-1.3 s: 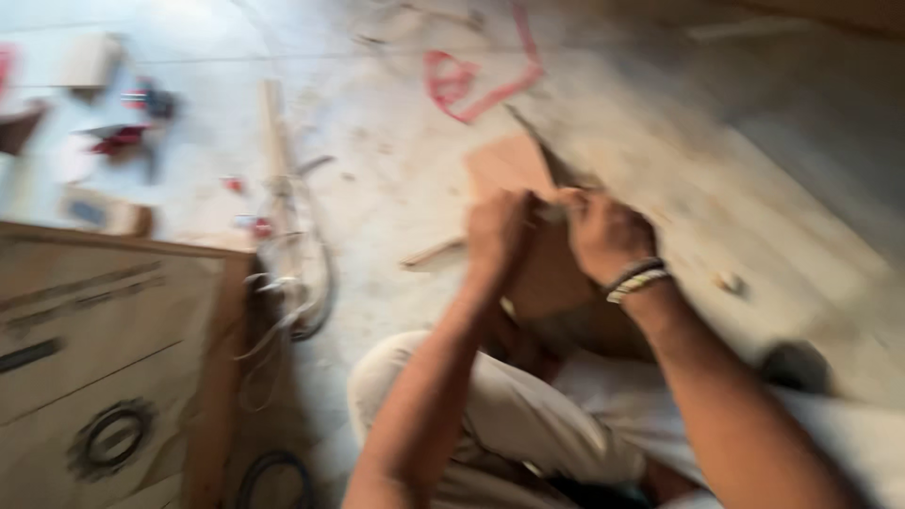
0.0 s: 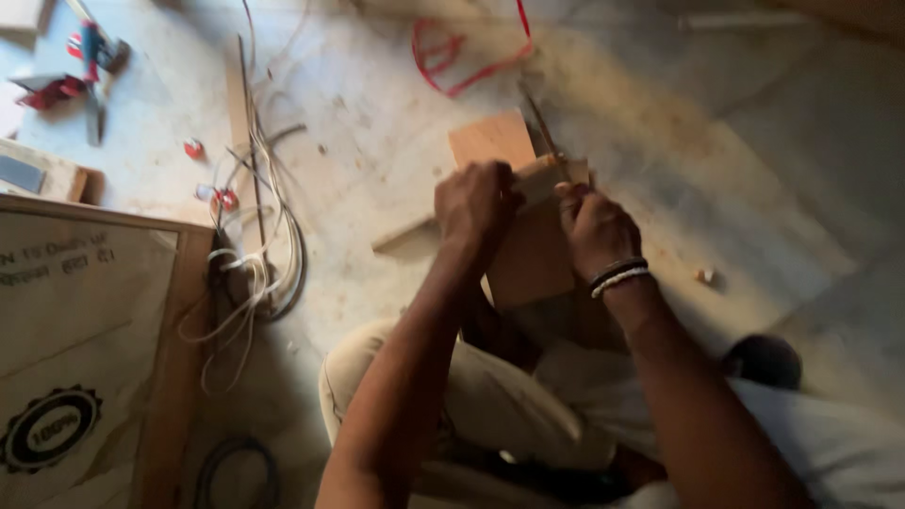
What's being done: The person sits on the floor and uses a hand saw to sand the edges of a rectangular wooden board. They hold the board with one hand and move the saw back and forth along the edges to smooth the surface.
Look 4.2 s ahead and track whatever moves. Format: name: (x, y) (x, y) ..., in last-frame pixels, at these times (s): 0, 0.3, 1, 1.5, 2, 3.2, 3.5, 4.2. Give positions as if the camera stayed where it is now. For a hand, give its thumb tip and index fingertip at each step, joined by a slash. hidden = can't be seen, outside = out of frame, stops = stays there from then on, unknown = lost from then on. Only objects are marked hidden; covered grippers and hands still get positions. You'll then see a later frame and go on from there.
hand saw with narrow blade: (546, 139) (580, 162) (528, 147) (615, 237) (552, 154) (567, 176) (616, 116) (588, 186)
thin rectangular plywood board: (478, 208) (475, 200) (477, 225) (470, 220) (492, 227) (488, 219) (482, 208) (471, 212)
left hand: (515, 196)/(508, 186) (512, 199)/(501, 192) (517, 208)/(506, 194) (520, 198)/(502, 188) (531, 211)/(522, 199) (520, 197)/(504, 190) (513, 198)/(507, 206) (509, 194)/(499, 201)
right hand: (567, 194)/(578, 215) (591, 215)/(594, 225) (545, 192)/(559, 219) (624, 266)/(631, 266) (570, 198)/(578, 223) (581, 216)/(584, 218) (624, 205)/(617, 208) (588, 224)/(592, 235)

